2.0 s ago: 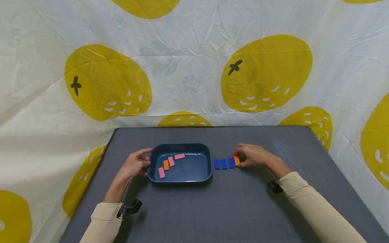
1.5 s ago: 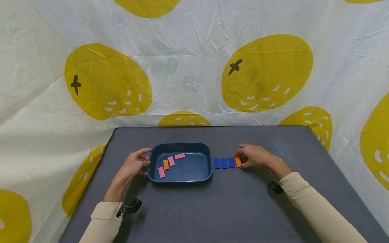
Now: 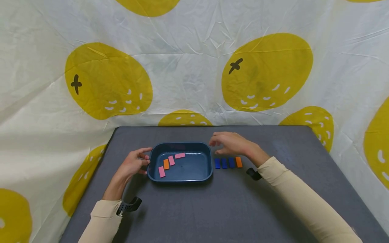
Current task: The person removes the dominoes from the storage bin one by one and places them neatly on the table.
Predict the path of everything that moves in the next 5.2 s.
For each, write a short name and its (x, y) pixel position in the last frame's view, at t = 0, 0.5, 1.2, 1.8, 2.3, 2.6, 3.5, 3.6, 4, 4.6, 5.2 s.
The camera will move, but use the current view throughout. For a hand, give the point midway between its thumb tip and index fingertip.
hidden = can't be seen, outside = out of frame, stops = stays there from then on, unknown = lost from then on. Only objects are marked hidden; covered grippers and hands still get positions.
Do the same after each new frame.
pink domino: (180, 155) (180, 155) (180, 155) (180, 155) (180, 158) (180, 158) (187, 166) (188, 166) (190, 165) (192, 164) (198, 160)
right hand: (216, 151) (208, 153) (197, 155) (190, 159) (186, 160) (184, 161) (190, 167) (191, 167) (193, 166) (196, 166) (202, 162)

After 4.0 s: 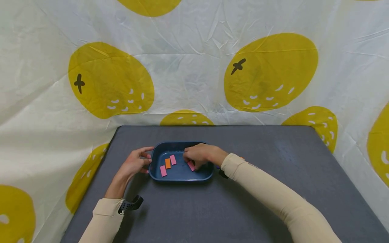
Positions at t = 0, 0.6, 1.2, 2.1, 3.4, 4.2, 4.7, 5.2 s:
pink domino: (191, 165) (194, 164) (200, 160) (214, 157) (240, 159) (246, 161) stops
right hand: (195, 166) (197, 166) (203, 162) (217, 159) (244, 160) (250, 162) stops

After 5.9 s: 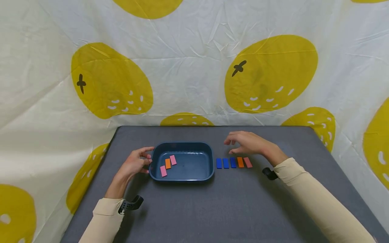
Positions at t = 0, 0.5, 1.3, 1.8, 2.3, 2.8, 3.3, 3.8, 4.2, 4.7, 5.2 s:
orange domino: (168, 163) (168, 163) (168, 163) (168, 163) (168, 163) (168, 163) (169, 164) (169, 165) (175, 168) stops
right hand: (231, 151) (216, 149) (197, 149) (191, 151) (183, 156) (177, 161) (173, 168) (176, 169) (177, 168) (179, 170) (180, 169)

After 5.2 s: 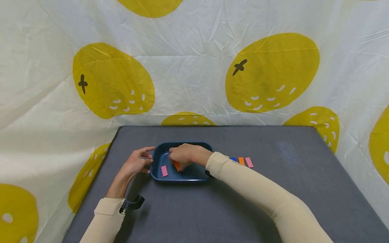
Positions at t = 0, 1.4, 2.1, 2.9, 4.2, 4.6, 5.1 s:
orange domino: (177, 165) (202, 158) (221, 155) (246, 156) (257, 163) stops
right hand: (180, 169) (204, 160) (224, 156) (249, 158) (260, 164) (256, 159) (238, 156)

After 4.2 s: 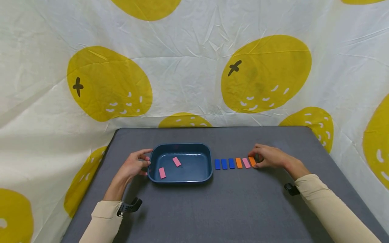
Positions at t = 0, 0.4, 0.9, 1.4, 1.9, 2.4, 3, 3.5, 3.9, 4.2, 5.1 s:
right hand: (256, 163) (252, 158) (234, 155) (216, 153) (200, 154) (189, 159) (182, 161) (180, 161) (180, 163) (180, 166) (186, 164)

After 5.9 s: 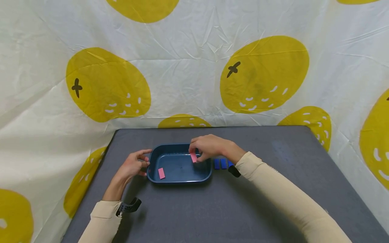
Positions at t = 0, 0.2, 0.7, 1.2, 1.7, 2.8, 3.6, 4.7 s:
pink domino: (194, 157) (198, 156) (211, 153) (226, 153) (240, 153) (258, 161) stops
right hand: (197, 159) (201, 158) (215, 156) (230, 155) (244, 155) (262, 162) (236, 153) (185, 158)

